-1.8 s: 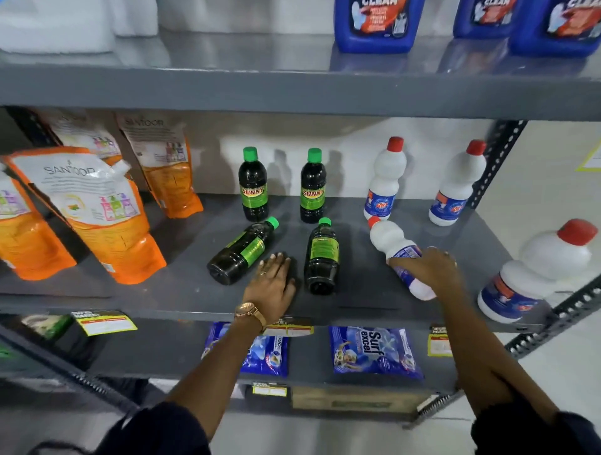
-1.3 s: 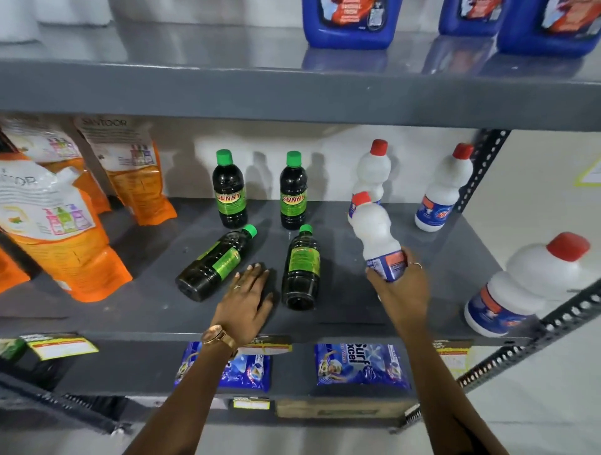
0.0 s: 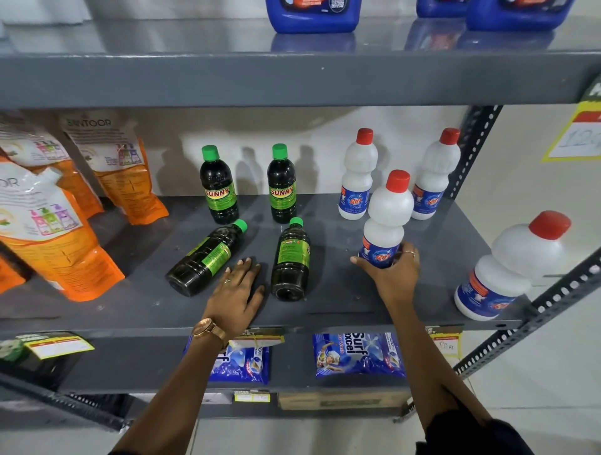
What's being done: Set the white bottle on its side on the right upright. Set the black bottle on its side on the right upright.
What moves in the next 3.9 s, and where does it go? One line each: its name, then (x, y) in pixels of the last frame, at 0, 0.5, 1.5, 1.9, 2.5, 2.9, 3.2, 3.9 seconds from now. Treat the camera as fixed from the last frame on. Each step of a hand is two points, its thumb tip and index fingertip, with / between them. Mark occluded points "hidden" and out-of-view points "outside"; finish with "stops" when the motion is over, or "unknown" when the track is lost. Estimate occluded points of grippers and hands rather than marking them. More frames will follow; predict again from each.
white bottle with red cap: (386, 222) (386, 222) (411, 277) stops
black bottle with green cap: (291, 260) (291, 260) (291, 260) (291, 260) (289, 238) (285, 229) (282, 229) (285, 234)
left hand: (262, 287)/(257, 262) (262, 286)/(257, 262) (260, 289)/(255, 265) (246, 312)/(245, 294) (185, 292)/(178, 258) (184, 294)/(182, 259) stops
right hand: (358, 254)/(392, 239) (358, 256)/(388, 239) (366, 313)/(429, 288) (270, 325)/(295, 304) (267, 250)/(304, 246) (256, 245)/(301, 225) (257, 255)/(293, 240) (261, 268)/(290, 249)

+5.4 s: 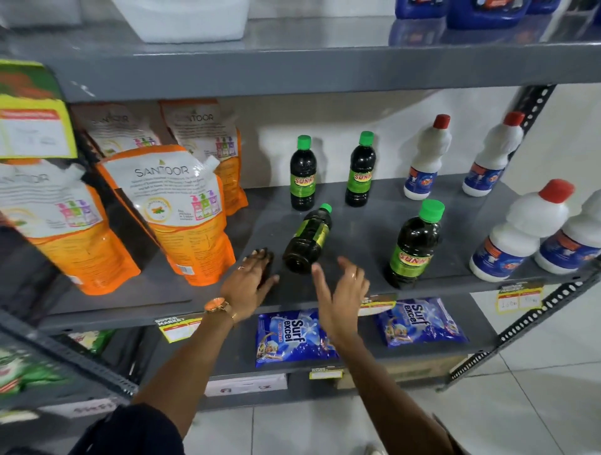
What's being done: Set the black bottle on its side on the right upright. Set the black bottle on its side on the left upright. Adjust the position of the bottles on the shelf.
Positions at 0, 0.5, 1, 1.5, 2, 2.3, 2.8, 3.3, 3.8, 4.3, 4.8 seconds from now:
black bottle with green cap: (308, 239) (314, 224) (313, 209) (316, 211) (316, 213) (315, 212) (319, 241) (321, 252) (319, 253) stops
left hand: (279, 275)/(267, 253) (278, 271)/(265, 248) (280, 271)/(264, 247) (282, 274)/(265, 249) (281, 274)/(264, 248) (281, 274)/(265, 247) (276, 272)/(264, 248) (277, 273)/(265, 248) (334, 301)/(304, 259) (335, 297)/(307, 268) (340, 301)/(317, 271)
right hand: (315, 268)/(337, 260) (296, 230)/(324, 230) (296, 233)/(332, 200) (291, 240)/(324, 219) (293, 242)/(323, 221) (296, 241)/(321, 220) (297, 276)/(325, 254) (308, 301)/(329, 267) (390, 291)/(430, 259) (394, 291)/(408, 267) (401, 290)/(408, 267)

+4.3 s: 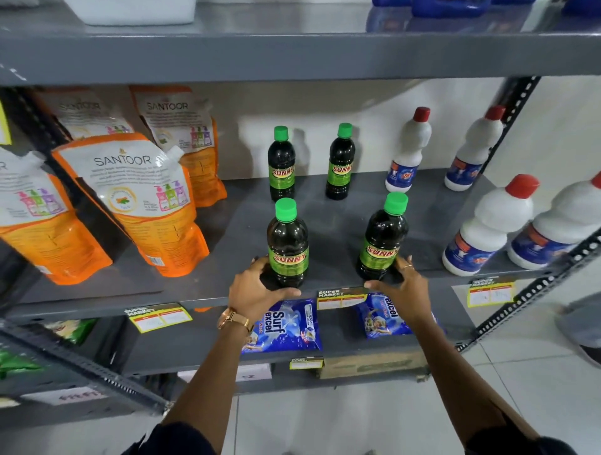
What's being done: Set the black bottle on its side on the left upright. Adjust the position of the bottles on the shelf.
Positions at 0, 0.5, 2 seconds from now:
black bottle with green cap: (382, 240) (381, 239) (367, 238)
left hand: (303, 289)/(279, 260) (306, 293)/(287, 264) (395, 277)/(347, 258)
right hand: (364, 284)/(380, 260) (368, 283)/(379, 260) (450, 273)/(462, 255)

